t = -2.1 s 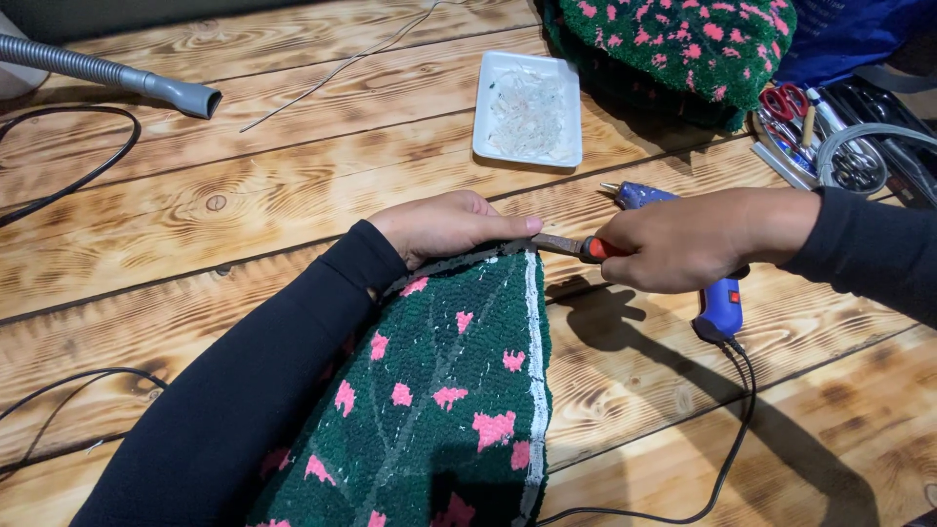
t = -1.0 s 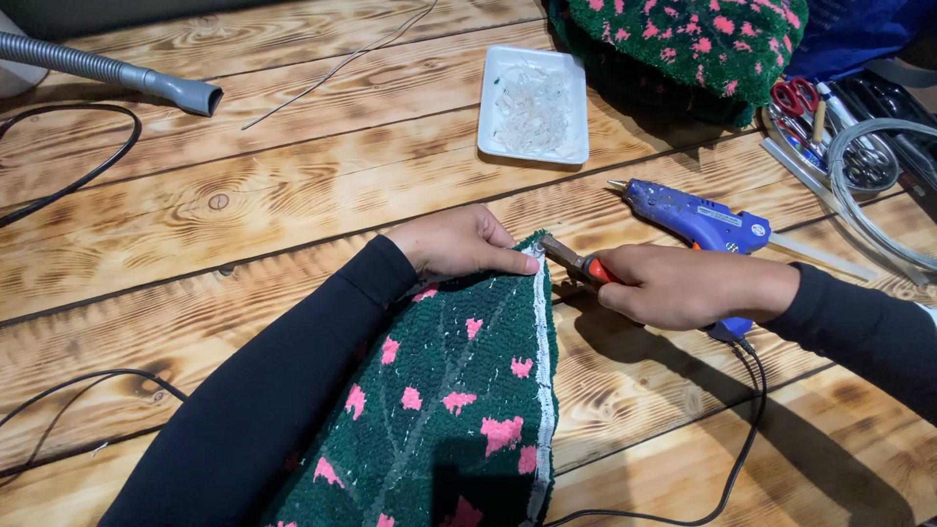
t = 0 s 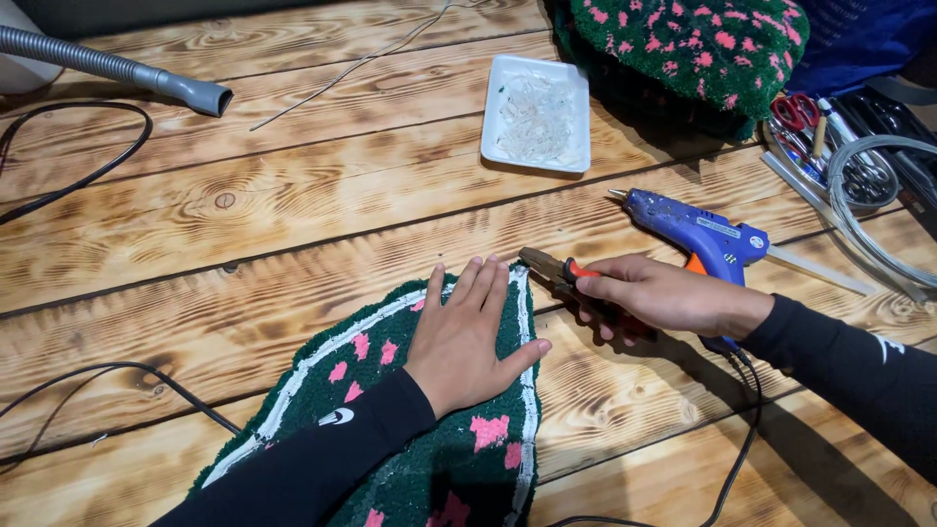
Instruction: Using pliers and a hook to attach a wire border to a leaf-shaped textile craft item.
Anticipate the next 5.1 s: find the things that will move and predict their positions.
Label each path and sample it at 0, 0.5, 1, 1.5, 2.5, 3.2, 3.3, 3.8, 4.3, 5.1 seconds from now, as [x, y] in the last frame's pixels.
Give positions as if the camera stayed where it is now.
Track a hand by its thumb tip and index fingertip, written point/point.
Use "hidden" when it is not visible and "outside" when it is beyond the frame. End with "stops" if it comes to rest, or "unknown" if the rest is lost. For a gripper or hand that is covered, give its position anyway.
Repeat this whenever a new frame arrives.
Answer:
red and black handled pliers: [574, 278] [566, 284] [563, 295] [565, 295] [563, 294] [559, 309] [561, 309] [601, 296] [600, 285] [601, 272]
green tufted leaf with pink spots and white border: [403, 425] [405, 426] [400, 434] [402, 432] [405, 436] [411, 435] [413, 433] [423, 416] [432, 405] [435, 412]
left hand: [545, 345]/[497, 263] [549, 346]/[499, 264] [551, 351]/[496, 269] [554, 358]/[518, 250] [545, 352]/[525, 263] [550, 363]/[520, 280] [553, 360]/[513, 269] [561, 356]/[515, 268] [543, 278]/[508, 284] [537, 296]/[507, 300]
right hand: [581, 281]/[586, 315] [570, 266]/[574, 310] [562, 279]/[584, 325] [563, 292]/[584, 330] [562, 303]/[570, 309] [558, 320]/[579, 328] [564, 324]/[583, 330] [613, 289]/[609, 333] [614, 285]/[608, 322] [595, 288]/[618, 273]

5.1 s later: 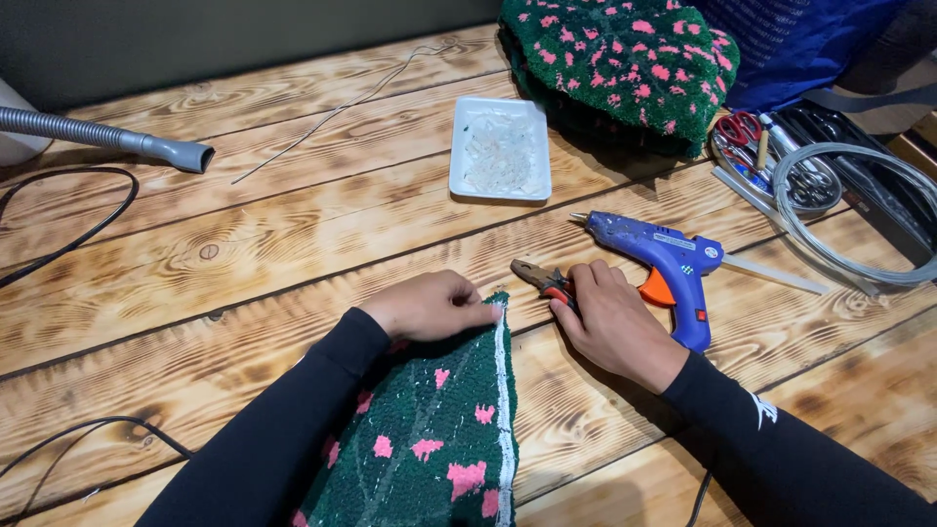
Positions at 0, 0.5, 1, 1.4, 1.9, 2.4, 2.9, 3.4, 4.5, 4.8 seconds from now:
red and black handled pliers: [558, 288] [556, 296] [555, 296] [557, 301] [524, 323] [512, 315] [508, 314] [498, 309] [501, 303] [503, 303]
green tufted leaf with pink spots and white border: [410, 436] [403, 437] [376, 439] [379, 447] [382, 448] [381, 450] [380, 451] [383, 447] [359, 468] [358, 469]
left hand: [499, 316]/[474, 322] [457, 277]/[441, 305] [441, 267]/[423, 308] [448, 290]/[430, 320] [441, 303]/[432, 308] [440, 307]/[434, 310] [438, 309]/[432, 311] [437, 307]/[429, 314] [489, 352]/[435, 293] [489, 351]/[437, 293]
right hand: [553, 303]/[574, 287] [535, 315]/[553, 271] [558, 325]/[583, 300] [561, 324]/[579, 301] [530, 348]/[552, 305] [523, 354]/[546, 300] [525, 339]/[536, 292] [533, 307]/[535, 296] [515, 323]/[527, 291] [529, 331]/[529, 287]

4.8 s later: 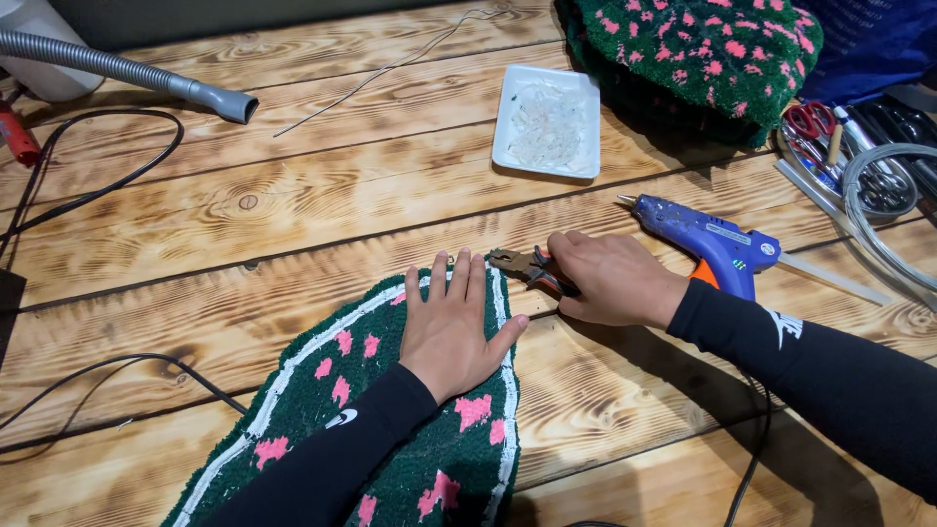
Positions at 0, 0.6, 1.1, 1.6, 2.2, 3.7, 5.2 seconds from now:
red and black handled pliers: [539, 272] [545, 272] [535, 267] [534, 258] [533, 257] [471, 207] [480, 213]
green tufted leaf with pink spots and white border: [384, 417] [385, 417] [401, 397] [404, 388] [406, 384] [397, 408] [387, 407]
left hand: [521, 318]/[473, 256] [523, 321]/[472, 255] [510, 285]/[456, 264] [513, 295]/[455, 258] [516, 294]/[458, 255] [475, 235]/[456, 152] [470, 215]/[477, 201]
right hand: [562, 302]/[567, 258] [562, 294]/[576, 262] [546, 291]/[563, 255] [559, 293]/[565, 245] [550, 297]/[564, 250] [492, 194]/[499, 184] [494, 202]/[501, 190]

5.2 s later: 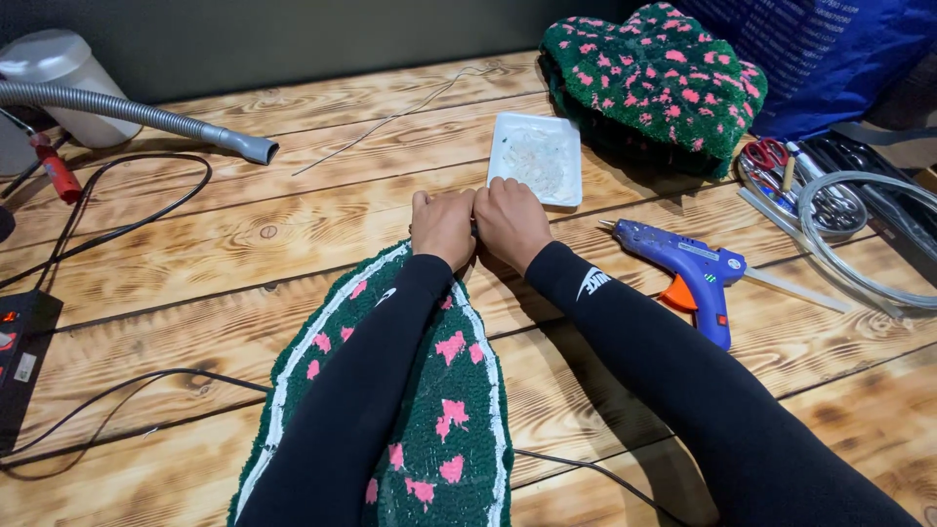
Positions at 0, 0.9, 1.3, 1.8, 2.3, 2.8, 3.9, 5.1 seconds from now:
red and black handled pliers: [474, 225] [471, 230] [452, 227] [455, 220] [494, 187] [533, 201] [555, 279] [527, 292]
green tufted leaf with pink spots and white border: [388, 407] [399, 411] [402, 406] [406, 396] [405, 390] [393, 374] [312, 363] [299, 354]
left hand: [466, 227]/[472, 215] [464, 220]/[468, 220] [457, 254]/[431, 188] [447, 248]/[400, 244] [448, 235]/[413, 248] [473, 227]/[449, 217] [464, 332]/[435, 278] [479, 293]/[445, 250]
right hand: [487, 216]/[493, 205] [481, 213]/[491, 213] [478, 218]/[475, 195] [483, 236]/[483, 209] [493, 212]/[499, 213] [530, 218]/[530, 242] [567, 304]/[539, 301] [534, 326]/[550, 299]

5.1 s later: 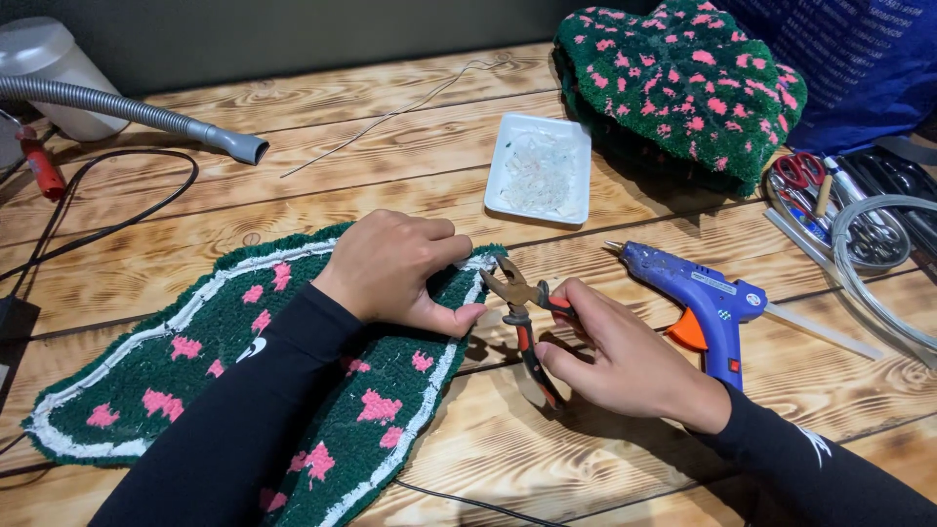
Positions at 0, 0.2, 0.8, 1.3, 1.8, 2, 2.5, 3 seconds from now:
red and black handled pliers: [533, 310] [532, 301] [531, 279] [508, 245] [488, 227] [485, 199] [470, 164] [454, 166]
green tufted leaf with pink spots and white border: [286, 373] [284, 373] [277, 367] [275, 361] [287, 358] [298, 356] [298, 352] [310, 353]
left hand: [481, 313]/[446, 264] [484, 314]/[452, 260] [482, 300]/[447, 252] [462, 273]/[430, 236] [447, 251]/[419, 226] [445, 234]/[423, 211] [429, 202]/[406, 185] [423, 196]/[404, 188]
right hand: [538, 348]/[558, 318] [515, 366]/[556, 305] [521, 332]/[565, 278] [520, 285]/[546, 241] [509, 266]/[521, 217] [504, 229]/[499, 181] [494, 157]/[505, 150] [477, 161]/[488, 151]

